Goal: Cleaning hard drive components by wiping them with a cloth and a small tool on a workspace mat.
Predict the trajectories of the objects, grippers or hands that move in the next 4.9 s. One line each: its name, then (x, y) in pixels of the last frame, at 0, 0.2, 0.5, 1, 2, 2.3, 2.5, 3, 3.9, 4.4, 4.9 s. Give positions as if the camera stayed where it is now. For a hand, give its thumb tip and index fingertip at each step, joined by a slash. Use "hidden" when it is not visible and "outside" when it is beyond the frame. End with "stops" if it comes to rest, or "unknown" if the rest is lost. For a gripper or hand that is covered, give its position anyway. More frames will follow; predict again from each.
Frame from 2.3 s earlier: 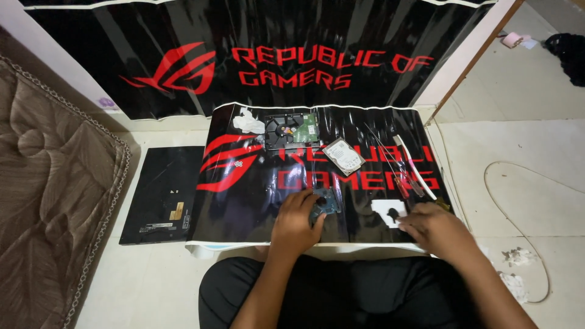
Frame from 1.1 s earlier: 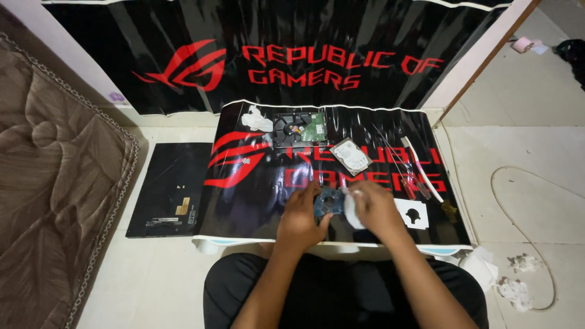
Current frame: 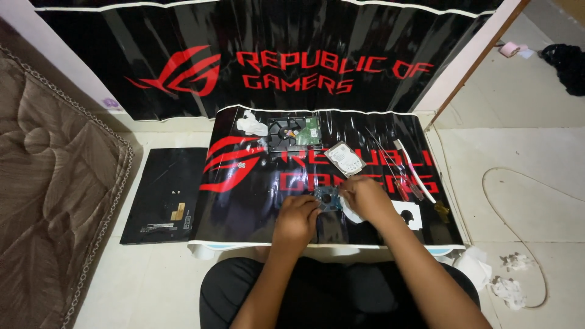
white wiping tissue: (350, 210) (350, 214) (349, 213) (348, 223) (348, 219) (347, 217) (347, 215) (347, 215) (337, 224) (336, 226) (326, 223)
right hand: (346, 197)/(342, 195) (346, 199)/(342, 198) (347, 197)/(343, 196) (347, 207)/(346, 205) (346, 201)/(346, 201) (347, 200)/(345, 199) (346, 201)/(344, 199) (346, 199)/(343, 198) (333, 205)/(331, 206) (330, 206)/(330, 210) (320, 202)/(322, 209)

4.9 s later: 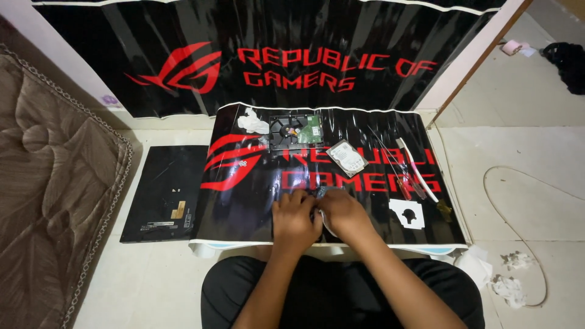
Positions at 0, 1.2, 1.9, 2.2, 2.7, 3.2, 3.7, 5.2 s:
white wiping tissue: (327, 222) (329, 222) (328, 221) (329, 220) (331, 222) (329, 222) (329, 223) (345, 211)
right hand: (321, 201)/(323, 208) (325, 201)/(322, 206) (328, 200)/(324, 206) (326, 199)/(325, 207) (325, 201)/(323, 205) (327, 201)/(324, 207) (325, 203)/(321, 208) (351, 196)/(343, 195)

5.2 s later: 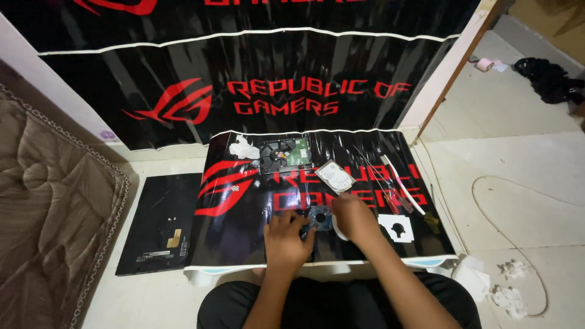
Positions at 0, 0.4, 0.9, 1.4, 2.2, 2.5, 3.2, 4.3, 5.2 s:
white wiping tissue: (338, 228) (337, 229) (338, 227) (337, 233) (340, 241) (339, 237) (339, 232) (337, 229) (335, 227)
right hand: (342, 214)/(335, 213) (340, 212)/(334, 211) (339, 211)/(333, 210) (342, 220)/(338, 215) (345, 230)/(340, 225) (344, 225)/(340, 221) (343, 219)/(340, 217) (342, 218)/(339, 215) (340, 214)/(338, 211)

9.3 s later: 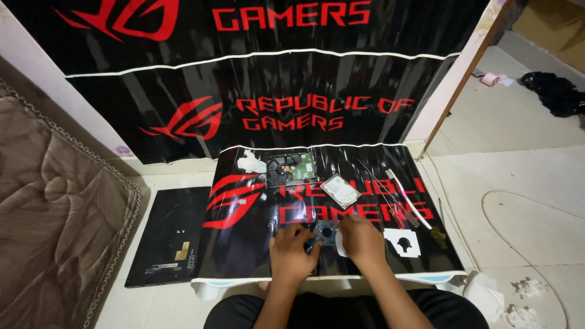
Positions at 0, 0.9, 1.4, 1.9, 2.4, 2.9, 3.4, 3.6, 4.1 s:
white wiping tissue: (340, 244) (338, 246) (341, 246) (341, 246) (340, 247) (344, 249) (346, 249) (347, 256) (346, 248)
left hand: (318, 245)/(312, 234) (431, 278)/(380, 262) unknown

